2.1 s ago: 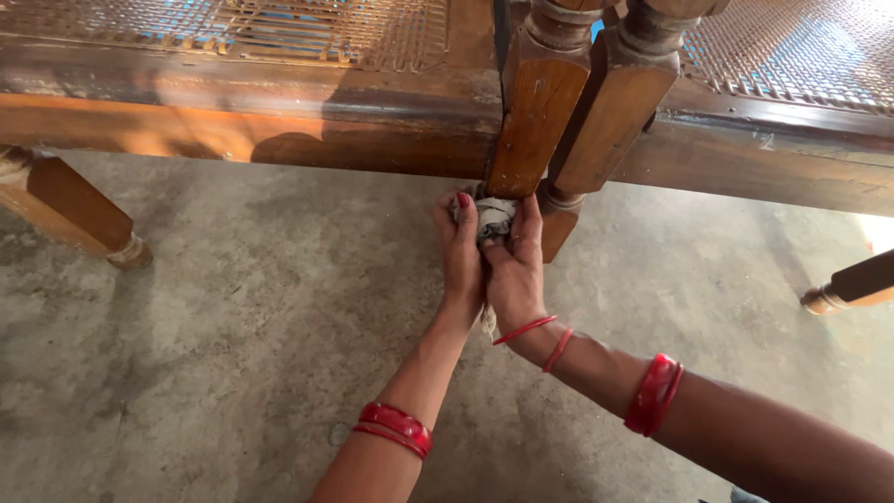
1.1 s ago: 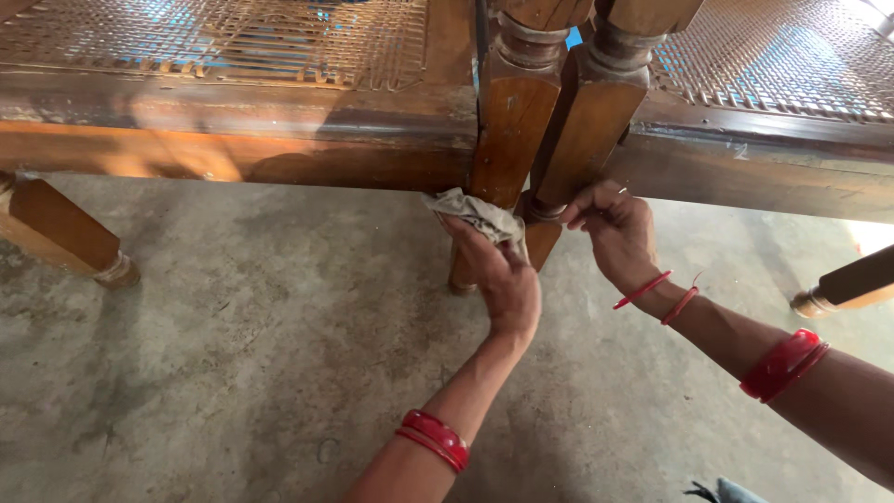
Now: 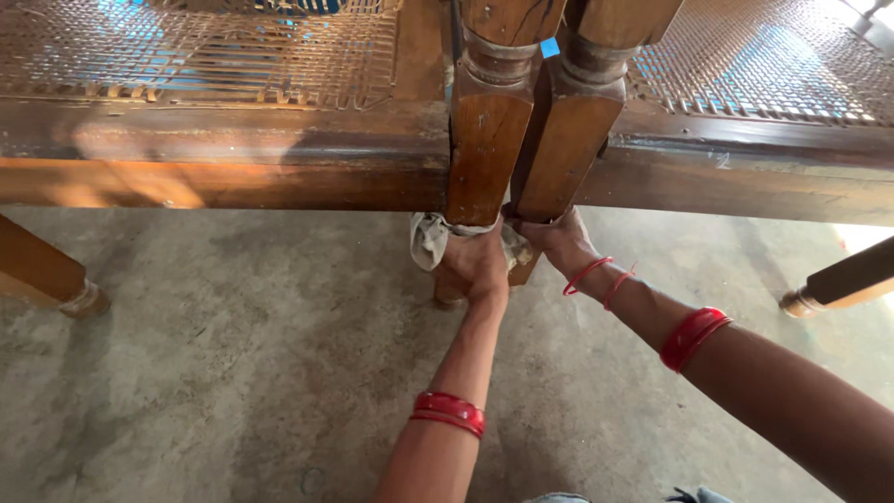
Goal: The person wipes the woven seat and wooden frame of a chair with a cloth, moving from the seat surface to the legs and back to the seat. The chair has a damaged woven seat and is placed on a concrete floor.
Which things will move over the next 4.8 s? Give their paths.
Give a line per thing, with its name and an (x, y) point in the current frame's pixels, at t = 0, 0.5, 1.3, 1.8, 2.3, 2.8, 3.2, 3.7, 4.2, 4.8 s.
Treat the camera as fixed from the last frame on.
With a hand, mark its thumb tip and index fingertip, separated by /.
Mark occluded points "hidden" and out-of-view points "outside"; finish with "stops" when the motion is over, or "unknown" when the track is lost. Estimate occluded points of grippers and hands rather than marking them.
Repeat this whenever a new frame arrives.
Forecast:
grey-beige cleaning cloth: (436, 239) (465, 241) (430, 237) (442, 244) (439, 253) (422, 269) (429, 256) (475, 262) (469, 253) (467, 247)
left hand: (496, 212)/(454, 211) (498, 217)/(479, 209) (499, 212)/(457, 211) (499, 226)/(470, 225) (490, 269)/(471, 249) (426, 288)/(413, 263) (441, 253)/(431, 231) (489, 257)/(440, 202) (496, 251)/(430, 224) (499, 246)/(420, 224)

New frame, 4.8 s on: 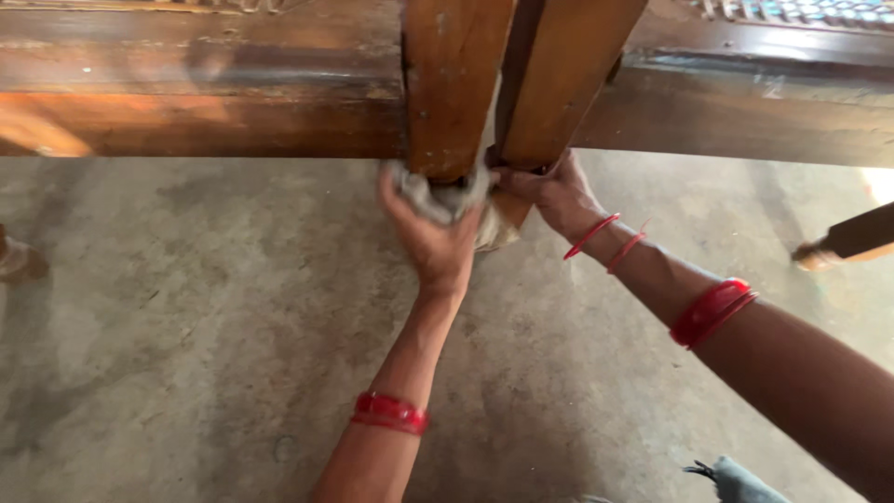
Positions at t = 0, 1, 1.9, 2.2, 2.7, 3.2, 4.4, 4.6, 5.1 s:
grey-beige cleaning cloth: (444, 200) (438, 200) (429, 228) (449, 177) (429, 230) (439, 196) (445, 175) (441, 189) (441, 172)
left hand: (481, 199)/(388, 173) (481, 194)/(394, 180) (477, 221)/(413, 191) (489, 172)/(413, 148) (474, 219)/(407, 198) (485, 186)/(401, 162) (484, 165)/(404, 149) (490, 174)/(390, 158) (485, 166)/(408, 137)
right hand: (500, 178)/(497, 152) (505, 172)/(504, 148) (501, 170)/(502, 150) (503, 168)/(500, 148) (501, 167)/(500, 148) (502, 170)/(502, 147) (499, 171)/(501, 154) (514, 169)/(510, 139) (502, 169)/(504, 140)

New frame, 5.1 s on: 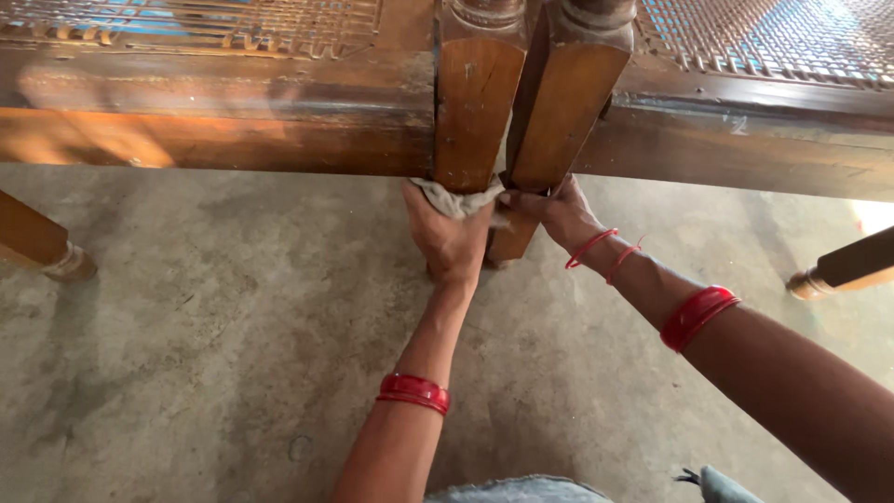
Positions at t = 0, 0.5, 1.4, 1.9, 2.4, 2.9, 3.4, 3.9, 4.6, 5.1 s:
grey-beige cleaning cloth: (455, 201) (452, 255) (459, 202) (434, 266) (452, 213) (403, 252) (380, 227) (424, 167) (375, 153) (375, 172)
left hand: (495, 197)/(428, 170) (487, 238)/(423, 216) (498, 195)/(427, 169) (471, 265)/(423, 240) (493, 197)/(429, 183) (404, 250)/(397, 235) (401, 238)/(405, 222) (122, 179)/(51, 0) (11, 155)/(27, 9) outside
right hand: (510, 199)/(512, 174) (509, 195)/(511, 172) (509, 196)/(508, 180) (507, 202)/(509, 182) (516, 201)/(514, 174) (502, 222)/(548, 200) (395, 211)/(361, 213) (464, 156)/(447, 154) (367, 147)/(371, 131) (384, 152)/(382, 141)

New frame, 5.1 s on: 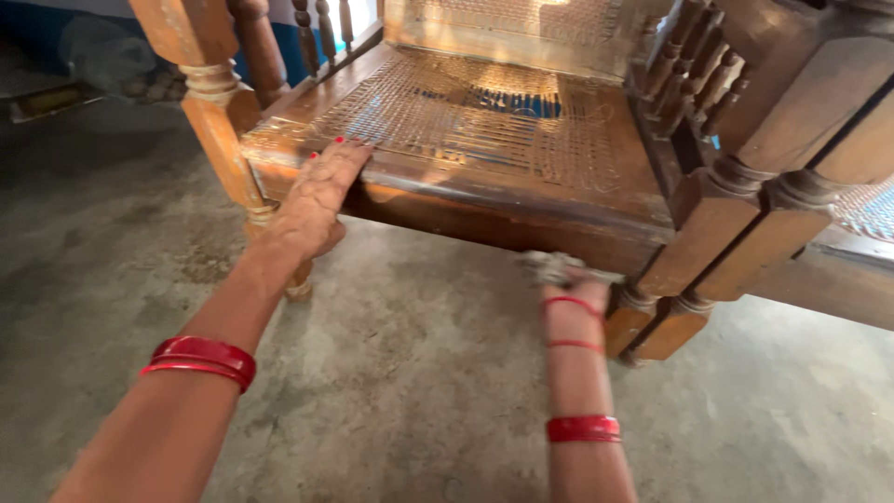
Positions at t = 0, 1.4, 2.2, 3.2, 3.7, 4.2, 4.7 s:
grey-beige cleaning cloth: (559, 268) (553, 274) (534, 233) (467, 223) (452, 217) (280, 202) (534, 237)
left hand: (335, 226)/(364, 149) (317, 207)/(355, 149) (343, 172)/(353, 152) (351, 150)/(352, 150) (349, 157)/(349, 155) (353, 141)/(347, 157) (340, 168)/(351, 149)
right hand: (570, 255)/(568, 246) (549, 246)/(550, 238) (547, 283)/(510, 258) (480, 264)/(446, 242) (476, 262)/(427, 239) (349, 238)/(323, 214) (560, 275)/(515, 246)

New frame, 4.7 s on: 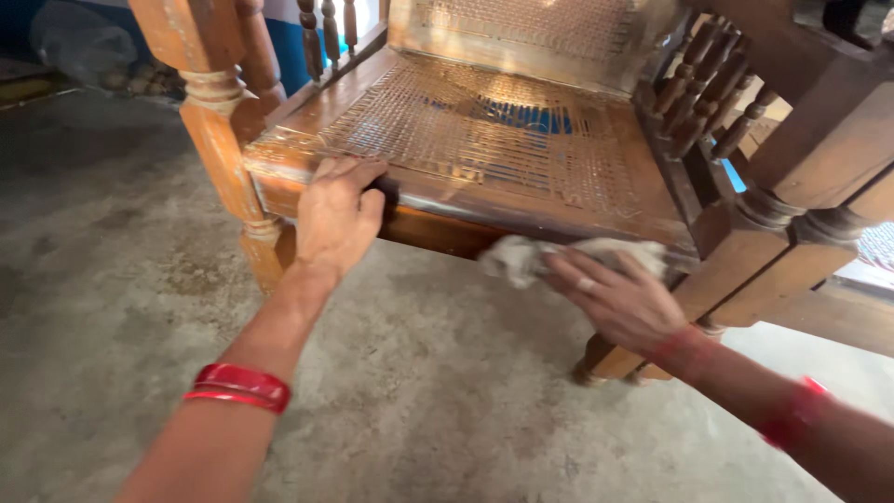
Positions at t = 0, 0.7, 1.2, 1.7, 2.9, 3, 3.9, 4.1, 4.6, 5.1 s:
grey-beige cleaning cloth: (566, 260) (529, 248) (475, 208) (586, 236) (330, 176) (301, 164) (464, 198) (488, 203) (440, 186) (297, 176)
left hand: (373, 187)/(383, 166) (371, 195)/(375, 182) (368, 187)/(374, 172) (376, 187)/(377, 169) (366, 175)/(351, 148) (322, 155)/(305, 133) (473, 245)/(463, 234) (499, 244)/(492, 210) (464, 221)/(456, 200) (321, 213)/(311, 157)
right hand: (592, 300)/(546, 269) (543, 291)/(513, 268) (435, 243)/(409, 206) (584, 269)/(584, 208) (518, 188)/(518, 168) (516, 187)/(516, 167) (521, 193)/(518, 170) stops

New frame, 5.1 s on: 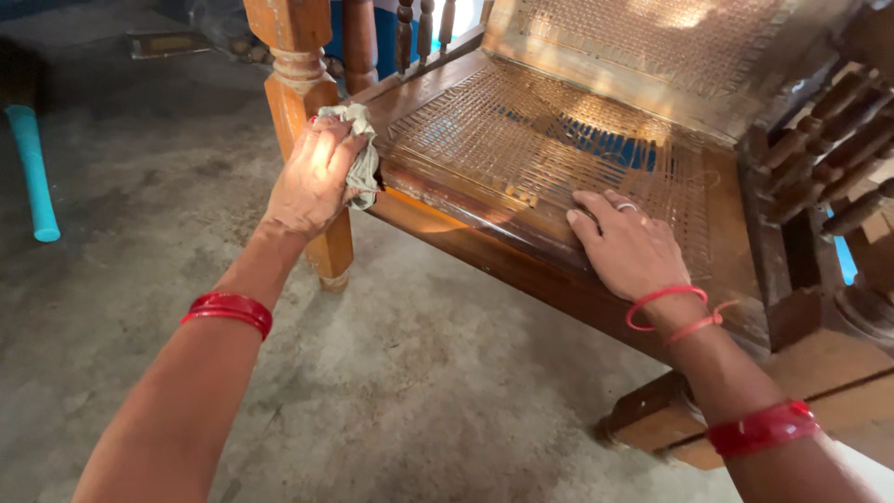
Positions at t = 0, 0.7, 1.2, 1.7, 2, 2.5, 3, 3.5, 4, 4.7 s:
grey-beige cleaning cloth: (355, 154) (342, 143) (427, 179) (538, 215) (417, 175) (400, 216) (355, 192) (353, 192) (485, 254) (503, 259)
left hand: (369, 194)/(370, 139) (363, 195)/(359, 133) (431, 210)/(437, 171) (529, 257)/(547, 240) (427, 207)/(430, 165) (436, 211)/(389, 190) (375, 180)/(342, 164) (348, 187)/(319, 180) (445, 244)/(462, 239) (470, 242)/(476, 242)

